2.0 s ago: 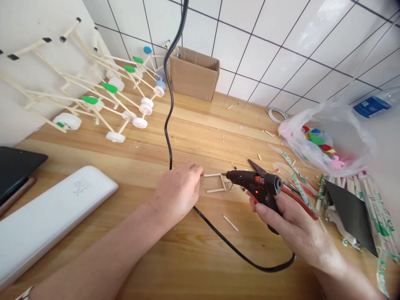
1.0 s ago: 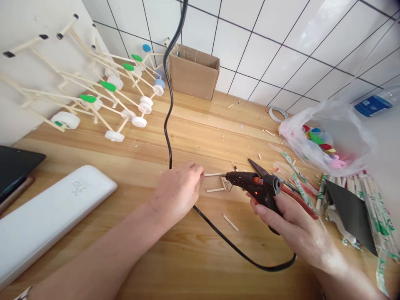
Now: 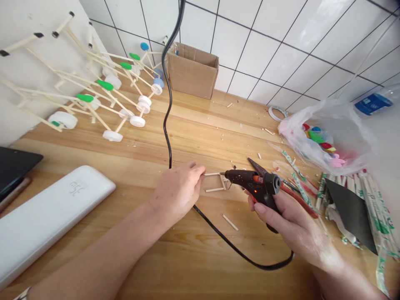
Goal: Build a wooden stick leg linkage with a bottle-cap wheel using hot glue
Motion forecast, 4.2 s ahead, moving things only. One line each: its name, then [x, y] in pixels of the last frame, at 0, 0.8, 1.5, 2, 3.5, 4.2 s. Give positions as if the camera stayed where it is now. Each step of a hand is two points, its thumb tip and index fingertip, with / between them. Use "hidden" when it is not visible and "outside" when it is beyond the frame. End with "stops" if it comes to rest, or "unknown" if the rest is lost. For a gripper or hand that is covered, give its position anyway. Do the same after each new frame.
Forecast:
black hot glue gun: [257, 185] [256, 185] [257, 184] [263, 190] [266, 202] [266, 202]
left hand: [201, 174]/[202, 180] [201, 174]/[202, 180] [201, 174]/[202, 182] [204, 177]/[203, 183] [207, 188]/[205, 197] [205, 188]/[205, 198]
right hand: [253, 202]/[254, 209] [253, 201]/[250, 205] [254, 201]/[250, 204] [260, 206]/[255, 210] [266, 221]/[268, 227] [265, 220]/[262, 224]

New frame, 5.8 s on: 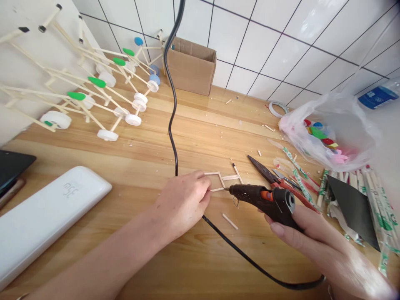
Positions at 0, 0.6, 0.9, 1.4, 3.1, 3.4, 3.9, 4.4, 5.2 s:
black hot glue gun: [269, 201] [269, 202] [272, 203] [271, 203] [272, 201] [270, 202] [270, 204] [279, 198] [265, 185]
left hand: [205, 188]/[205, 196] [205, 188]/[205, 196] [205, 188]/[205, 196] [205, 189]/[205, 196] [205, 188]/[206, 196] [205, 188]/[205, 197] [205, 188]/[205, 197] [205, 187]/[206, 196] [196, 177]/[199, 182]
right hand: [268, 223]/[271, 228] [270, 227]/[265, 225] [272, 227]/[266, 223] [270, 226]/[267, 225] [271, 224]/[267, 221] [269, 225]/[268, 227] [272, 229]/[268, 228] [278, 218]/[273, 218] [260, 205]/[254, 207]

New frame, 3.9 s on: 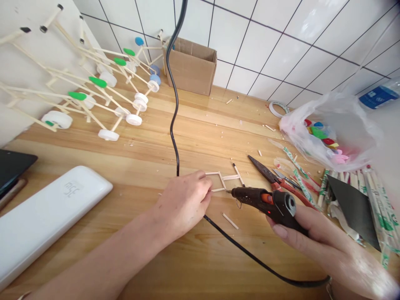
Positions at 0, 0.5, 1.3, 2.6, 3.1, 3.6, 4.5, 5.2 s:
black hot glue gun: [271, 204] [280, 198] [266, 186] [257, 185] stops
left hand: [205, 188]/[206, 196] [206, 187]/[207, 196] [197, 177]/[200, 182] [199, 173]/[199, 180] stops
right hand: [273, 229]/[268, 228] [279, 218]/[273, 218] [261, 204]/[255, 207] [255, 201]/[249, 201] [256, 203]/[249, 201] [255, 201]/[245, 193] [257, 201]/[248, 197] [254, 202]/[251, 203]

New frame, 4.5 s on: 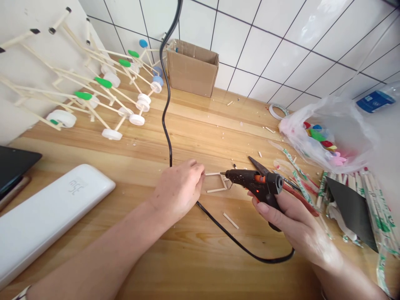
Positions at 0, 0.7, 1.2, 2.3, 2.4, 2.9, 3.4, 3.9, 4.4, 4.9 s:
black hot glue gun: [259, 185] [257, 184] [260, 181] [332, 162] [344, 159] [255, 102] [234, 112] [234, 114] [238, 119] [238, 119]
left hand: [200, 173]/[200, 181] [201, 173]/[200, 181] [201, 173]/[200, 180] [215, 196]/[211, 186] [209, 186]/[208, 182] [177, 143]/[185, 144] [193, 159]/[198, 164] [201, 173]/[202, 177] [208, 181]/[210, 187] [224, 222]/[223, 233]

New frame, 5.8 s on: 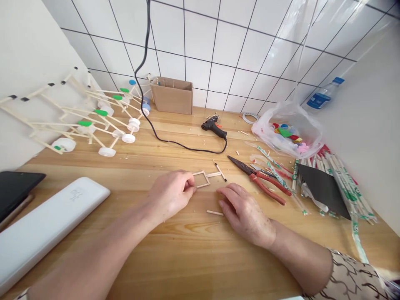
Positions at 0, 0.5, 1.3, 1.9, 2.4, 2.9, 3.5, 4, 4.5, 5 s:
left hand: [194, 188]/[192, 193] [195, 187]/[192, 194] [195, 186]/[192, 194] [196, 187]/[193, 194] [186, 177]/[185, 182] [184, 177]/[186, 182] [185, 178]/[187, 182] [202, 183]/[201, 190] [216, 213]/[212, 220] [212, 223]/[213, 229]
right hand: [223, 202]/[215, 197] [221, 199]/[214, 194] [220, 200]/[213, 194] [221, 199]/[214, 193] [232, 186]/[224, 174] [231, 188]/[223, 174] [231, 190]/[222, 175] [234, 189]/[226, 184] [221, 206]/[217, 213] [222, 210]/[219, 218]

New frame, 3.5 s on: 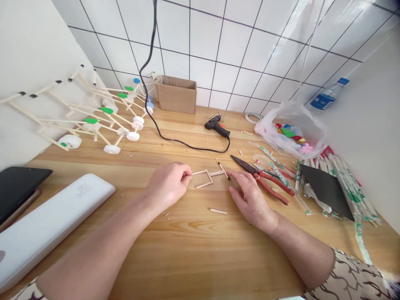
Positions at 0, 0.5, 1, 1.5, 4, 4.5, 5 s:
left hand: [189, 176]/[190, 180] [205, 181]/[205, 189] [219, 212]/[216, 218] [215, 221]/[216, 227] [217, 216]/[224, 222] stops
right hand: [234, 189]/[225, 174] [237, 188]/[230, 183] [225, 205]/[220, 212] [226, 209]/[222, 217] unknown

